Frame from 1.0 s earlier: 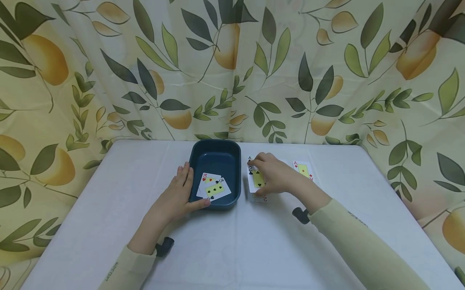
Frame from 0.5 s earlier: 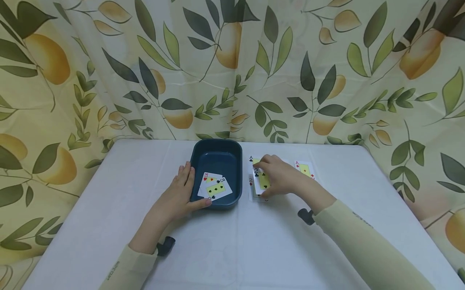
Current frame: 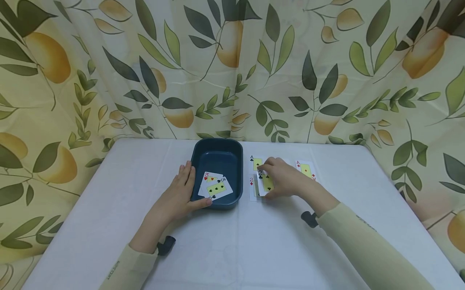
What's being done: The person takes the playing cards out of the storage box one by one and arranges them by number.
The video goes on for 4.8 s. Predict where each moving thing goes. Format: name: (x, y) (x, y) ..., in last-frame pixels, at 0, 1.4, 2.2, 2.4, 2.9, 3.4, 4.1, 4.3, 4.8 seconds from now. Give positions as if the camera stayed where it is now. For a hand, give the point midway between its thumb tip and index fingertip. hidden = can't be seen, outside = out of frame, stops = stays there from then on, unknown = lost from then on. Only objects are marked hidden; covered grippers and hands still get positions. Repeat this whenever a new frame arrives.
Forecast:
black two playing card: (267, 184) (273, 187) (280, 188) stops
three of spades playing card: (217, 189) (217, 189) (217, 189) (217, 189) (217, 189) (215, 189) (214, 191) (213, 191) (209, 184)
right hand: (268, 183) (273, 186) (282, 188) (283, 188) (265, 182) (223, 186) (217, 196) (217, 196) (211, 182)

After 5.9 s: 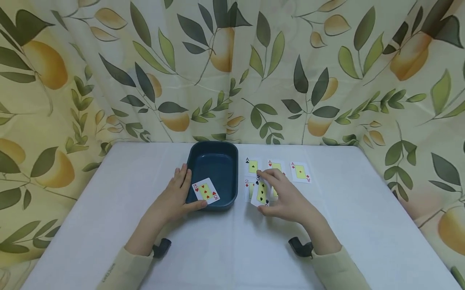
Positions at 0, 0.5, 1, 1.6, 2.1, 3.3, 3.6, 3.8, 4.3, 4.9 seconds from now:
three of spades playing card: (262, 193) (262, 203) (262, 208) (262, 212) (259, 212) (257, 218) stops
right hand: (265, 190) (263, 200) (263, 205) (264, 210) (261, 210) (257, 217) (258, 218) (257, 218) (255, 215) (234, 185)

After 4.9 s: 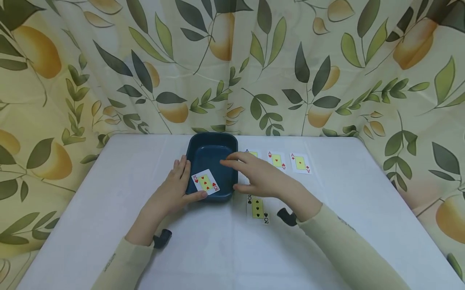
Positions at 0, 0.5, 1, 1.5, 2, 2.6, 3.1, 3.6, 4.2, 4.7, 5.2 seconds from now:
three of hearts playing card: (206, 183) (206, 184) (207, 185) (204, 185) (204, 185) (204, 183) (213, 172) (229, 170) (246, 174) (255, 178) (261, 183)
right hand: (235, 176) (215, 185) (214, 185) (214, 187) (210, 185) (207, 182) (220, 170) (236, 169) (251, 174) (261, 177) (267, 183)

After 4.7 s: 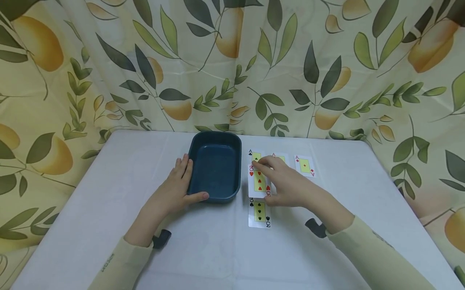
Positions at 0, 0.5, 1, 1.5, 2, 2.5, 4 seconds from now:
three of hearts playing card: (259, 181) (265, 186) (272, 190) (274, 193) (273, 194) (275, 196) (275, 200)
right hand: (265, 180) (271, 186) (276, 190) (279, 192) (279, 194) (280, 196) (279, 199)

